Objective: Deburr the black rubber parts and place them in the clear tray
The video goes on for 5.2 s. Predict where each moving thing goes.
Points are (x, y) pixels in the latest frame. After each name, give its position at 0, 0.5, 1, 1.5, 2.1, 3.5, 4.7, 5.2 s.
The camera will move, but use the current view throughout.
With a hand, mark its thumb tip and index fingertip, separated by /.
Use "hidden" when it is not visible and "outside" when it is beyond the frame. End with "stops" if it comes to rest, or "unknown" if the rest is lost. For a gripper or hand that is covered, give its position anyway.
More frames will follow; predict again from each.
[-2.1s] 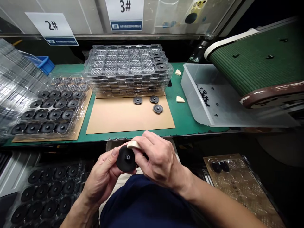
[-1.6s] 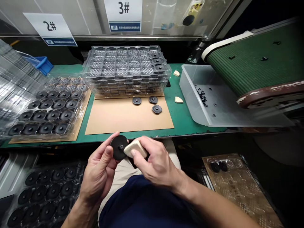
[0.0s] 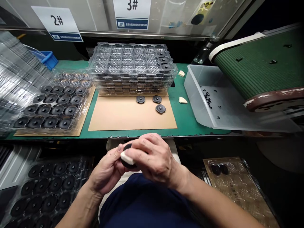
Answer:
cream wedge sponge: (127, 158) (131, 148) (130, 145) (129, 148) (133, 151) (150, 141) (163, 120) hidden
black rubber disc: (128, 157) (128, 160) (126, 140) (123, 157) (126, 143) (124, 149) (158, 42) (161, 48)
left hand: (124, 145)/(133, 144) (123, 146)/(131, 147) (126, 150)/(119, 132) (116, 149)/(125, 145) (124, 150)/(120, 134) (126, 146)/(126, 135) (167, 33)/(166, 32) (169, 37)/(167, 39)
right hand: (136, 154)/(130, 153) (135, 151)/(129, 151) (131, 146)/(136, 154) (131, 152)/(129, 150) (132, 147)/(137, 154) (150, 138)/(147, 135) (166, 121)/(162, 119) unknown

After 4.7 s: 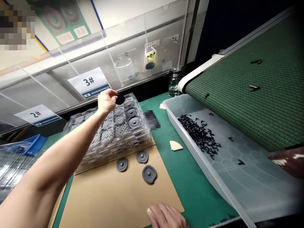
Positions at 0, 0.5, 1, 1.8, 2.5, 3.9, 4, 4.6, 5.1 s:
cream wedge sponge: (150, 213) hidden hidden hidden outside outside hidden outside outside
black rubber disc: (120, 99) (128, 99) stops
black rubber disc: (122, 165) (122, 165) (122, 164) outside outside outside outside outside outside
left hand: (118, 97)/(118, 95) (125, 95)/(125, 95) (123, 167)/(120, 156) outside unknown

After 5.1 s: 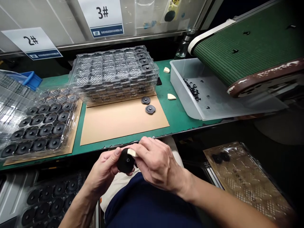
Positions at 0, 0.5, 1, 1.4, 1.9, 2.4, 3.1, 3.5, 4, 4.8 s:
cream wedge sponge: (132, 153) (127, 158) (129, 154) (127, 161) (126, 156) (129, 157) (130, 151) (124, 165) (125, 152) (121, 169)
black rubber disc: (126, 161) (125, 166) (123, 161) (125, 169) (116, 146) (112, 148) (121, 155) (125, 173) (119, 145) (124, 176)
left hand: (121, 148)/(133, 148) (122, 149)/(136, 155) (120, 147)/(131, 149) (124, 151)/(134, 156) (113, 153)/(109, 138) (106, 154)/(104, 137) (113, 152)/(119, 142) (121, 157)/(131, 163) (118, 156)/(112, 140) (120, 158)/(129, 165)
right hand: (136, 158)/(133, 157) (132, 160)/(129, 157) (133, 155)/(131, 155) (128, 164)/(121, 162) (125, 158)/(128, 162) (129, 160)/(132, 165) (132, 154)/(134, 154) (128, 166)/(125, 162) (124, 155)/(133, 162) (126, 168)/(121, 164)

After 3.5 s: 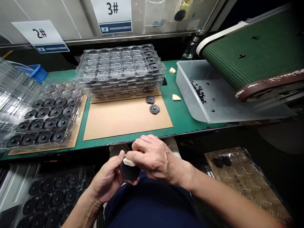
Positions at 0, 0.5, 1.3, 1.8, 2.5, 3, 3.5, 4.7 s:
cream wedge sponge: (129, 162) (131, 149) (126, 165) (131, 148) (130, 150) (123, 164) (131, 151) (139, 145)
black rubber disc: (130, 170) (125, 141) (128, 173) (126, 141) (126, 159) (126, 171) (124, 144) (129, 153)
left hand: (126, 153)/(136, 160) (124, 153)/(118, 136) (125, 155)/(133, 162) (128, 155)/(121, 137) (117, 153)/(125, 143) (122, 152)/(129, 150) (122, 154)/(113, 137) (128, 146)/(127, 141)
right hand: (133, 163)/(130, 159) (130, 151)/(139, 159) (131, 164)/(126, 161) (130, 152)/(138, 158) (132, 153)/(133, 152) (129, 163)/(128, 161) (129, 154)/(135, 160) (138, 147)/(136, 148)

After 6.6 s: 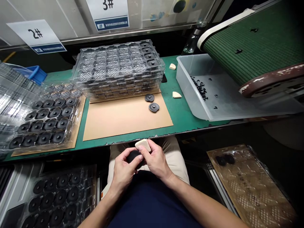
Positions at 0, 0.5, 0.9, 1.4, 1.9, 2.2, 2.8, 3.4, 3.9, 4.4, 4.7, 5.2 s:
cream wedge sponge: (143, 145) (152, 132) (158, 115) (159, 115) (159, 115) (159, 116) (157, 118) (134, 141) (134, 140) (132, 147) (133, 150) (137, 133)
black rubber disc: (135, 158) (130, 147) (125, 110) (139, 66) stops
black rubber disc: (150, 98) (150, 98) (150, 98) (150, 98) (150, 98) (152, 99) (128, 116) (128, 148) (113, 148) (116, 152) stops
left hand: (143, 154)/(140, 149) (129, 142)/(127, 137) (125, 100)/(123, 101) (143, 55)/(143, 55) (152, 94)/(157, 90) (152, 99)/(159, 94) (134, 107)/(132, 111) (122, 151)/(124, 138) (106, 155)/(106, 136) (111, 160)/(110, 137) (110, 160)/(110, 137) (108, 160)/(110, 137)
right hand: (139, 147)/(140, 150) (149, 131)/(148, 133) (160, 116)/(157, 118) (161, 117)/(159, 117) (161, 117)/(159, 117) (161, 117)/(159, 118) (157, 119)/(155, 121) (134, 140)/(132, 143) (132, 142)/(134, 145) (133, 153)/(136, 160) (132, 152)/(134, 158) (138, 137)/(134, 137)

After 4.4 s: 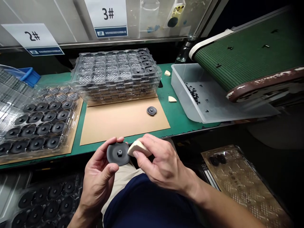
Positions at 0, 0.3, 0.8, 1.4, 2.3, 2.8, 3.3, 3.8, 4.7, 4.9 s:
cream wedge sponge: (138, 148) (138, 151) (141, 135) (133, 144) (132, 154) (135, 152) (130, 148) (134, 148) (135, 147) (133, 148)
black rubber disc: (119, 154) (119, 154) (118, 155) (121, 155) (118, 155) (121, 153) (127, 160) (122, 152) (123, 145) (125, 154)
left hand: (117, 161)/(114, 139) (117, 161)/(114, 139) (114, 161)/(114, 139) (111, 153)/(116, 140) (108, 147)/(117, 140) (113, 147)/(121, 139) (118, 148)/(128, 144) (114, 146)/(123, 139) (114, 143)/(119, 134) (117, 144)/(128, 141)
right hand: (138, 153)/(141, 160) (138, 153)/(140, 159) (142, 139)/(137, 139) (135, 151)/(135, 155) (132, 154)/(138, 158) (135, 151)/(138, 156) (133, 151)/(130, 152) (134, 151)/(135, 155) (133, 148)/(137, 152) (134, 151)/(134, 154)

